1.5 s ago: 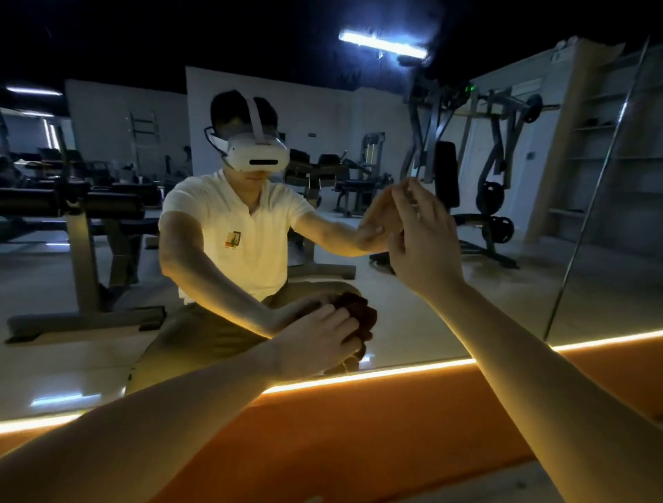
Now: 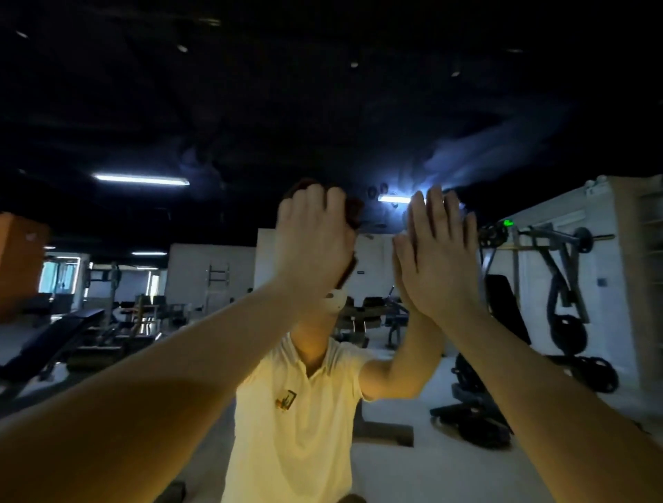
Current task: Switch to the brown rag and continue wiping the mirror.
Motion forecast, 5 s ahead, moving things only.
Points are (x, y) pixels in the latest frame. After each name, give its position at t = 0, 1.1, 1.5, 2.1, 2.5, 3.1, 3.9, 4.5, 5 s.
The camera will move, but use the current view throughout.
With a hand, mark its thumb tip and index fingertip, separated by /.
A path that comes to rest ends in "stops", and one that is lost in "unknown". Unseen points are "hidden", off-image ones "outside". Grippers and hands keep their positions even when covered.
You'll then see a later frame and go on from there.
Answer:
brown rag: (323, 213) (339, 162) (226, 87) (121, 73) (333, 126) (141, 97) (435, 141) (484, 175) (437, 122)
left hand: (344, 224)/(331, 211) (340, 161)/(337, 139) (239, 97)/(239, 96) (151, 93)/(158, 89) (330, 161)/(347, 126) (160, 123)/(159, 96) (428, 171)/(444, 152) (474, 208)/(489, 179) (454, 157)/(449, 118)
right hand: (405, 233)/(425, 193) (394, 191)/(402, 161) (387, 157)/(411, 125) (388, 158)/(411, 128) (390, 164)/(411, 131) (389, 162)/(410, 133) (508, 147)/(524, 118) (507, 154)/(522, 122) (506, 155)/(523, 123)

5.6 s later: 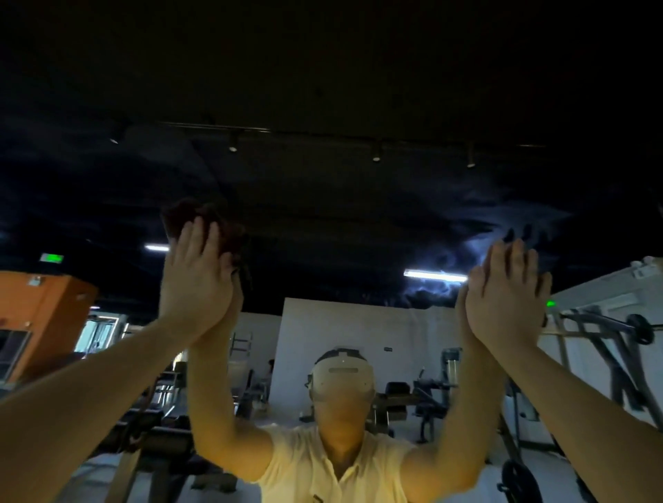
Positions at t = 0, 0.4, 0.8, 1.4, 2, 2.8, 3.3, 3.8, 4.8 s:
brown rag: (202, 233) (445, 298) (327, 240) (448, 183) (456, 349) (398, 366) (440, 368) (289, 346) (349, 476)
left hand: (223, 255)/(212, 230) (442, 338)/(455, 299) (349, 263)/(340, 229) (464, 193)/(457, 165) (440, 386)/(458, 350) (410, 406)/(404, 345) (477, 410)/(446, 348) (307, 375)/(295, 327) outside/(352, 451)
right hand: (482, 267)/(504, 246) (489, 273)/(503, 246) (491, 275)/(501, 245) (504, 289)/(502, 258) (494, 315)/(497, 277) (491, 467)/(524, 383) (507, 476)/(525, 391) (495, 467)/(526, 393) outside

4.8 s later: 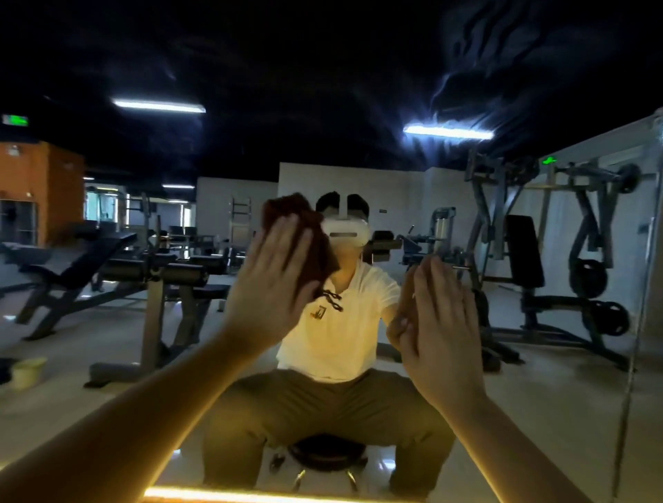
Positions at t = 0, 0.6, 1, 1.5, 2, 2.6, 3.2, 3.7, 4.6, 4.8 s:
brown rag: (297, 244) (412, 352) (247, 369) (432, 432) (316, 404) (460, 431) (495, 398) (454, 301) (475, 302) (490, 320)
left hand: (312, 274)/(300, 227) (425, 397)/(424, 347) (273, 396)/(244, 354) (438, 482)/(441, 430) (337, 451)/(326, 397) (462, 476)/(463, 424) (506, 450)/(504, 397) (464, 339)/(459, 278) (488, 347)/(486, 290) (492, 364)/(498, 306)
right hand: (411, 314)/(424, 268) (454, 364)/(449, 315) (436, 372)/(443, 323) (456, 382)/(444, 332) (445, 374)/(441, 332) (528, 382)/(540, 335) (563, 371)/(556, 326) (578, 361)/(592, 321) (586, 375)/(587, 318) (611, 366)/(605, 309)

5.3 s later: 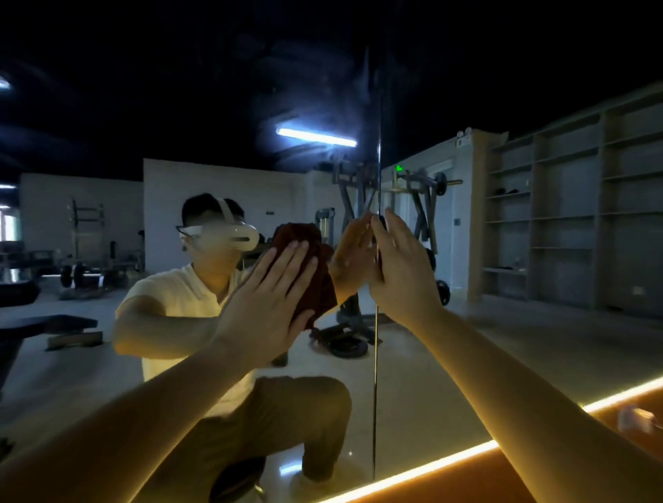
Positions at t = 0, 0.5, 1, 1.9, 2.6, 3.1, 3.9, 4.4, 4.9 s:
brown rag: (300, 270) (308, 61) outside (342, 96) (193, 45) outside (324, 6) (364, 92) (375, 65)
left hand: (310, 305)/(307, 255) (327, 88)/(312, 36) (232, 22)/outside (344, 123)/(346, 81) (228, 91)/(207, 32) outside (338, 41)/outside (353, 119)/(373, 88) (384, 101)/(383, 65)
right hand: (366, 261)/(377, 219) (387, 98)/(405, 65) (374, 107)/(380, 81) (367, 110)/(383, 71) (296, 97)/(304, 54) (301, 103)/(303, 56) (408, 103)/(405, 67) (405, 106)/(406, 66) (402, 112)/(404, 71)

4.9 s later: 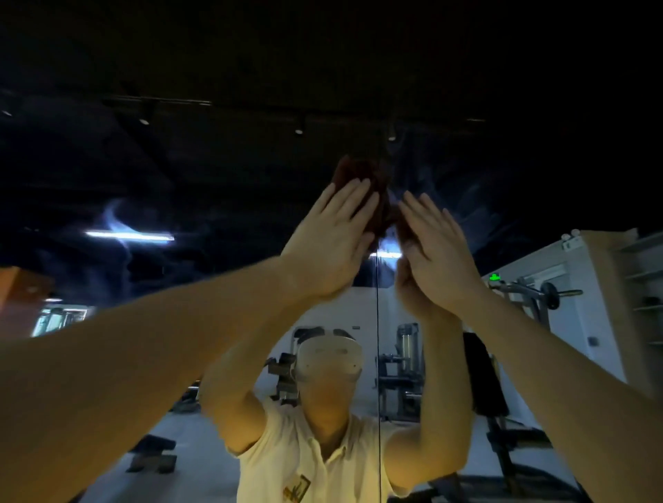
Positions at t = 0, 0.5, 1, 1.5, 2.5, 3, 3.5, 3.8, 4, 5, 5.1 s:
brown rag: (358, 197) (355, 196) (358, 340) (418, 206) (389, 140) (417, 215) (451, 282) (284, 249) (246, 274) (241, 302) (259, 289)
left hand: (372, 232)/(372, 195) (370, 222)/(359, 179) (349, 384)/(361, 329) (432, 235)/(432, 201) (407, 156)/(389, 123) (431, 247)/(426, 203) (461, 322)/(463, 269) (314, 271)/(287, 230) (269, 300)/(248, 258) (256, 332)/(254, 280) (274, 318)/(272, 268)
right hand: (407, 239)/(403, 196) (409, 242)/(405, 196) (426, 303)/(421, 261) (465, 301)/(449, 261) (532, 281)/(528, 249) (533, 294)/(533, 252) (525, 300)/(531, 254) (502, 305)/(522, 266) (492, 316)/(520, 278) (435, 373)/(471, 322) (432, 379)/(469, 326)

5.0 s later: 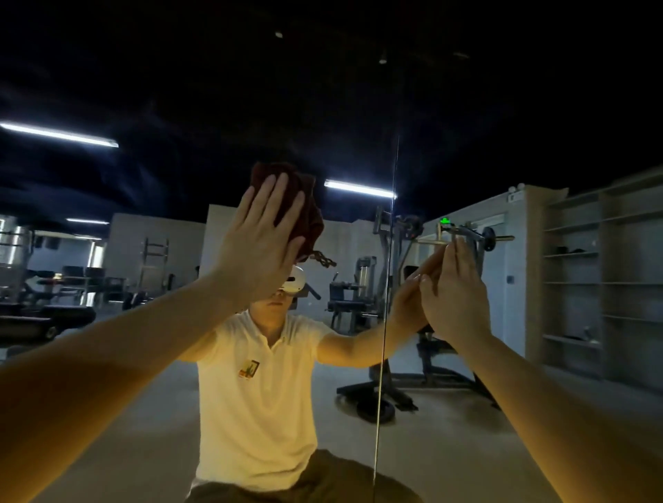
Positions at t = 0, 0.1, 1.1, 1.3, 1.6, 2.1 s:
brown rag: (285, 209) (301, 200) (436, 211) (445, 326) (440, 195) (432, 377)
left hand: (300, 234)/(294, 192) (315, 224)/(310, 184) (449, 238)/(447, 198) (437, 352)/(456, 316) (447, 220)/(447, 181) (422, 407)/(443, 366)
right hand: (425, 275)/(456, 240) (423, 279)/(455, 243) (477, 292)/(487, 259) (481, 293)/(490, 259) (487, 308)/(486, 269) (483, 385)/(488, 338)

